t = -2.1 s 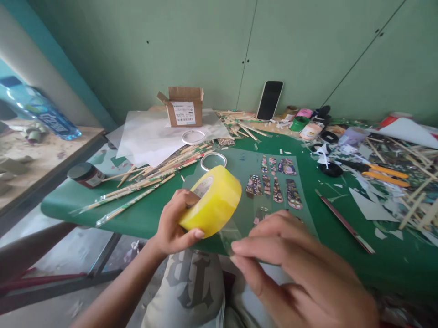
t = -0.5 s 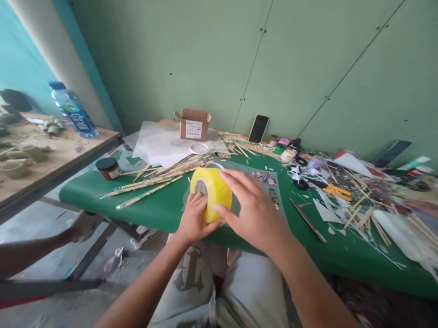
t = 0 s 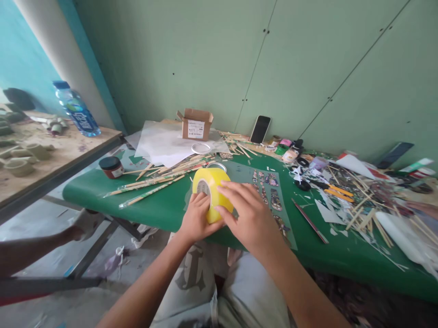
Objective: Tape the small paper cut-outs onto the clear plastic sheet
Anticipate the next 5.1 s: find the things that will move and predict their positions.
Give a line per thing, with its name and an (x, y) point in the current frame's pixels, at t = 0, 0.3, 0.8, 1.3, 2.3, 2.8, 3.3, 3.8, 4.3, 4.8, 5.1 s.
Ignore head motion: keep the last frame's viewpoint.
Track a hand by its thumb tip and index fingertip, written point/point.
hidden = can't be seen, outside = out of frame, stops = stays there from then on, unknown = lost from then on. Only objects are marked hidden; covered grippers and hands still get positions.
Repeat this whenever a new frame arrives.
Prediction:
left hand: (225, 215)/(218, 211) (229, 219)/(219, 211) (229, 219)/(218, 210) (231, 222)/(219, 211) stops
right hand: (221, 201)/(213, 186) (220, 198)/(221, 190) (222, 195)/(224, 193) (222, 198)/(225, 197) (226, 198)/(226, 193) (234, 192)/(232, 199) (233, 195)/(233, 194) (234, 196)/(234, 199) (235, 197)/(236, 200) (236, 191)/(231, 195) (233, 190)/(230, 198)

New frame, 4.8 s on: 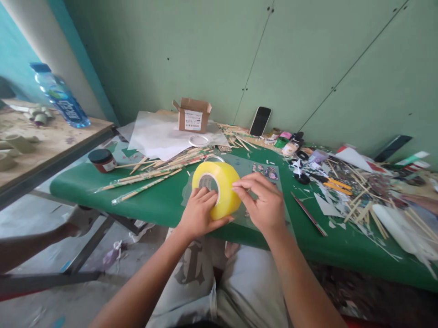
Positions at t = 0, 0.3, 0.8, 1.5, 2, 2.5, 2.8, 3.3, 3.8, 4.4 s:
left hand: (232, 217)/(221, 206) (233, 218)/(219, 207) (231, 215)/(219, 207) (235, 206)/(218, 203) (240, 200)/(224, 193) (234, 208)/(227, 199) (232, 212)/(233, 193) (232, 213)/(234, 191) (237, 206)/(228, 196) (234, 211)/(241, 187)
right hand: (238, 186)/(232, 190) (235, 184)/(231, 193) (232, 183)/(233, 190) (246, 189)/(242, 198) (273, 209)/(267, 214) (244, 212)/(246, 208) (248, 211)/(245, 212) (248, 202)/(243, 202) (258, 207)/(256, 190) (241, 211)/(240, 197)

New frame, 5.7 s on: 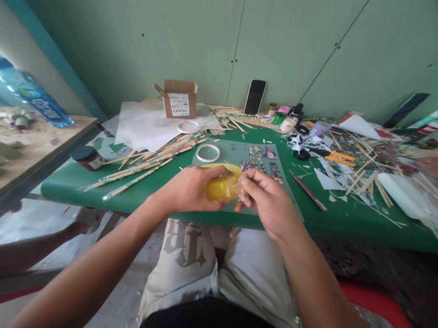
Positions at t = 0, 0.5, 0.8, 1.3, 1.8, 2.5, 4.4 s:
yellow packing tape roll: (219, 182) (217, 181) (219, 182) (214, 181) (213, 182) (193, 175) (202, 170)
left hand: (221, 201)/(229, 175) (222, 207)/(225, 174) (222, 203)/(228, 172) (226, 205)/(230, 177) (229, 203)/(229, 177) (211, 201)/(217, 170) (268, 185)/(264, 185)
right hand: (239, 178)/(240, 182) (234, 186)/(224, 177) (239, 184)/(234, 187) (233, 189)/(240, 209) (247, 206)/(249, 220) (254, 203)/(253, 216) unknown

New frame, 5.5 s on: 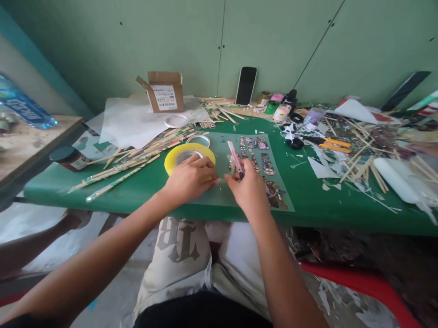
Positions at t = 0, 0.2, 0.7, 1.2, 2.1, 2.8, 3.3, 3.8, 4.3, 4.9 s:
yellow packing tape roll: (190, 162) (186, 165) (182, 165) (177, 168) (224, 172) (251, 193) (257, 199) (272, 214) (265, 206) (201, 170)
slim pink utility knife: (235, 159) (220, 161) (217, 159) (226, 164) stops
crumpled clear tape scrap: hidden hidden (202, 180) (183, 177) (115, 166) (172, 159) (177, 172) (125, 187) hidden hidden
left hand: (216, 180)/(214, 180) (204, 184)/(204, 179) (197, 183)/(203, 179) (177, 193)/(187, 188) (128, 151)/(133, 141) (216, 171)/(173, 173) unknown
right hand: (228, 175)/(231, 171) (214, 176)/(216, 176) (218, 165)/(216, 168) (191, 186)/(181, 174) (227, 204)/(239, 187) (261, 231)/(265, 205) (263, 240)/(273, 215) (291, 268)/(291, 230) (274, 252)/(280, 221) (204, 187)/(205, 177)

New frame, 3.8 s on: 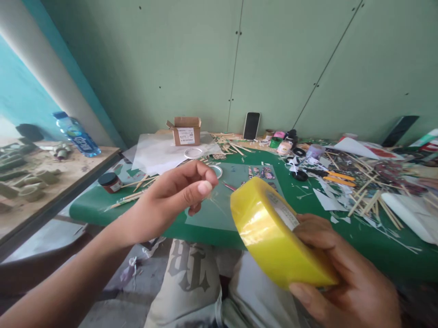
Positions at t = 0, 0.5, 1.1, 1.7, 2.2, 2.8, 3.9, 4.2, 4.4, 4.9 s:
yellow packing tape roll: (277, 233) (272, 228) (219, 196) (217, 194) (203, 195) (203, 198) stops
slim pink utility knife: (230, 187) (230, 187) (230, 187) (230, 187) (234, 188) (236, 189) (156, 232) (150, 210) (147, 198) (160, 196)
crumpled clear tape scrap: (192, 208) hidden hidden hidden hidden (149, 218) (146, 219) (146, 219) (141, 217) (141, 238)
left hand: (215, 182)/(214, 188) (196, 193)/(223, 193) (219, 169)/(208, 174) (199, 153)/(188, 156) (166, 195)/(159, 201) (162, 214)/(159, 219) (158, 213)/(157, 218) (160, 213)/(159, 217) (157, 213)/(156, 217) (147, 219)/(148, 223)
right hand: (290, 271)/(292, 247) (280, 262)/(284, 240) (223, 211)/(222, 203) (227, 212)/(224, 200) (211, 211)/(204, 200) (249, 197)/(249, 196) (178, 244)/(175, 240) (181, 218)/(179, 207) (169, 200)/(172, 199) (182, 201)/(175, 201)

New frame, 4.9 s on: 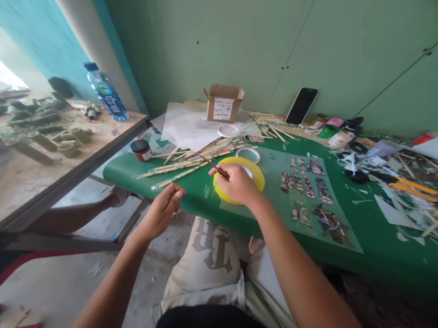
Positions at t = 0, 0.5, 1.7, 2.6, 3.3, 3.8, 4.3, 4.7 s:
yellow packing tape roll: (239, 180) (239, 180) (239, 179) (239, 178) (244, 170) stops
slim pink utility knife: (217, 169) (218, 165) (224, 157) (235, 162) (253, 149) (221, 178) stops
crumpled clear tape scrap: (175, 210) (172, 215) (152, 231) hidden hidden hidden hidden hidden
left hand: (182, 191)/(181, 196) (172, 214)/(166, 200) (168, 242)/(160, 248) (214, 189)/(205, 190) (181, 178)/(174, 181) (179, 183)/(174, 187) (180, 186)/(175, 192) (179, 183)/(175, 189)
right hand: (219, 178)/(210, 177) (219, 175)/(213, 175) (225, 171)/(217, 172) (236, 170)/(233, 171) (257, 157)/(251, 159) (227, 192)/(226, 194) (225, 187)/(223, 189) (226, 188)/(223, 187)

